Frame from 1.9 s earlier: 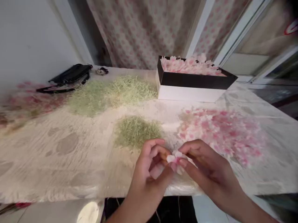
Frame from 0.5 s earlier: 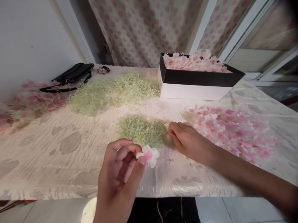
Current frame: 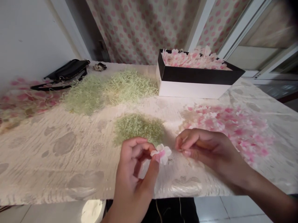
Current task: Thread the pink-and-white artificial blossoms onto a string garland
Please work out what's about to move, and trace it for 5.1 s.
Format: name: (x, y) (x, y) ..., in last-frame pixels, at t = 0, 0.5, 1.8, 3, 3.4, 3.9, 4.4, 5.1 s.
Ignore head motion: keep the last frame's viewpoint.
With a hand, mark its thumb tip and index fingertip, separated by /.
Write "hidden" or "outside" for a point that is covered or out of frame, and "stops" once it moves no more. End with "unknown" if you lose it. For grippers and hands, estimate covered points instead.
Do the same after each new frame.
pink-and-white blossom: (161, 154) (172, 160) (198, 174) (192, 221) outside hidden hidden hidden
thin green plastic stem: hidden hidden (123, 104) hidden (184, 215) hidden hidden hidden
pink-and-white blossom: hidden hidden hidden hidden hidden (200, 164) (211, 165) (190, 175)
left hand: (158, 153)/(149, 145) (171, 161)/(164, 151) (122, 99)/(126, 105) (182, 205)/(192, 222) (182, 221)/outside (186, 167)/(178, 189) (182, 147)/(182, 155) (191, 197)/(179, 167)
right hand: (179, 151)/(184, 154) (180, 167)/(182, 174) (199, 171)/(200, 176) (188, 199)/(195, 222) outside/(203, 222) (203, 167)/(197, 165) (216, 165)/(214, 157) (191, 168)/(195, 168)

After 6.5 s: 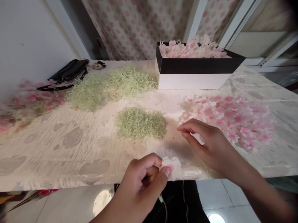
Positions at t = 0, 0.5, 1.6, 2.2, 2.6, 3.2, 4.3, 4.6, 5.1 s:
thin green plastic stem: (161, 198) (158, 205) hidden hidden hidden hidden hidden (181, 176) (179, 186)
pink-and-white blossom: (170, 168) (169, 172) (167, 156) (173, 162) (186, 175) (194, 199) (200, 204) (200, 188) (196, 198)
left hand: (168, 167)/(155, 185) (165, 170)/(154, 190) (163, 158)/(153, 177) (170, 168)/(165, 188) (157, 165)/(169, 167) (175, 189)/(188, 199) (183, 197)/(196, 208) (167, 176)/(188, 168) (170, 191)/(171, 203)
right hand: (183, 133)/(177, 134) (170, 131)/(169, 136) (178, 142)/(178, 147) (178, 171)/(184, 177) (186, 169)/(186, 176) (190, 184)/(194, 207) (201, 189)/(207, 210) (196, 181)/(202, 187) (186, 192)/(192, 200)

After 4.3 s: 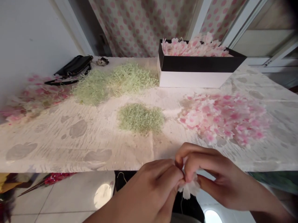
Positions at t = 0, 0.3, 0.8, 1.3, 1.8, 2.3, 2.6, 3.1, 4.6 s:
thin green plastic stem: hidden (174, 162) (172, 171) (150, 168) (160, 173) hidden hidden hidden hidden
pink-and-white blossom: (189, 186) (190, 172) (187, 182) (164, 176) hidden hidden hidden hidden hidden
pink-and-white blossom: hidden hidden hidden (186, 120) (185, 112) (177, 133) (172, 130) (177, 132) (181, 151)
left hand: (175, 181)/(186, 189) (162, 163)/(181, 156) (164, 174)/(164, 183) (150, 168)/(152, 176) (159, 168)/(157, 178) (182, 139)/(180, 140) (178, 133)/(170, 145) (181, 137)/(169, 149) (181, 158)/(166, 170)
right hand: (192, 175)/(194, 190) (187, 167)/(191, 171) (178, 176)/(183, 183) (185, 124)/(183, 122) (187, 113)/(185, 106) (181, 135)/(175, 125) (187, 131)/(183, 123) (184, 139)/(176, 124) (185, 149)/(190, 161)

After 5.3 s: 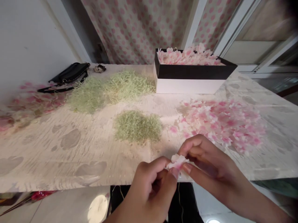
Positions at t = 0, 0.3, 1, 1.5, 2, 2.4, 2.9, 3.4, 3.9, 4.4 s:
thin green plastic stem: hidden hidden hidden hidden (150, 217) outside (132, 220) (146, 200) hidden hidden
pink-and-white blossom: (177, 163) (176, 162) (173, 161) (173, 161) (166, 167) (150, 180) (151, 176) (158, 160) (161, 157) (163, 157)
left hand: (178, 168)/(165, 187) (178, 168)/(163, 188) (173, 166)/(164, 188) (173, 164)/(165, 186) (162, 168)/(147, 192) (145, 177)/(134, 203) (147, 173)/(135, 196) (154, 159)/(143, 181) (159, 159)/(153, 178) (160, 163)/(159, 179)
right hand: (182, 161)/(184, 157) (181, 162)/(184, 156) (177, 161)/(176, 148) (177, 160)/(176, 150) (181, 149)/(176, 139) (171, 127)/(164, 131) (168, 122)/(166, 126) (169, 134)/(167, 134) (168, 162)/(170, 167) (166, 162)/(174, 169)

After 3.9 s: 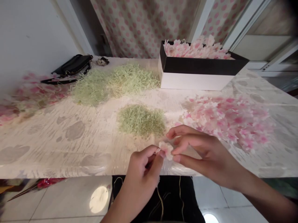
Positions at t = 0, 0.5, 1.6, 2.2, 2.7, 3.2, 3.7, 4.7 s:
pink-and-white blossom: (166, 150) (168, 150) (180, 191) (183, 199) (189, 172) hidden hidden hidden
pink-and-white blossom: (178, 125) (178, 125) (178, 125) (178, 125) (178, 125) (178, 125) (178, 125) (174, 130)
left hand: (164, 152)/(158, 170) (165, 157)/(164, 171) (167, 179)/(170, 185) (170, 188)/(177, 196) (162, 179)/(172, 166) (137, 161)/(145, 144) (165, 133)/(172, 133) (177, 125)/(175, 117)
right hand: (173, 155)/(176, 160) (170, 156)/(180, 162) (181, 185)/(175, 196) (186, 191)/(182, 203) (185, 166)/(188, 178) (194, 91)/(192, 92) (192, 92)/(186, 92) (192, 126)/(187, 112)

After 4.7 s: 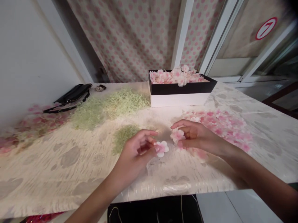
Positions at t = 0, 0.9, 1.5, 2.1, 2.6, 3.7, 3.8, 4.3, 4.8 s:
pink-and-white blossom: (161, 149) (161, 157) (160, 158) (167, 163) (169, 165) (164, 173) (164, 172) (164, 172) (151, 176)
pink-and-white blossom: (177, 136) (179, 153) (171, 156) (171, 168) hidden hidden hidden hidden hidden
left hand: (162, 144)/(160, 137) (158, 153)/(153, 149) (155, 156)/(150, 152) (157, 177)/(172, 173) (160, 177)/(174, 172) (164, 172)/(160, 159) (164, 171)/(159, 158) (162, 172)/(158, 159) (147, 174)/(144, 163)
right hand: (176, 143)/(172, 131) (177, 155)/(176, 151) (172, 157)/(169, 145) (172, 167)/(165, 150) (173, 167)/(165, 151) (168, 172)/(161, 155) (168, 171)/(161, 155) (169, 172)/(161, 155) (167, 145)/(164, 151)

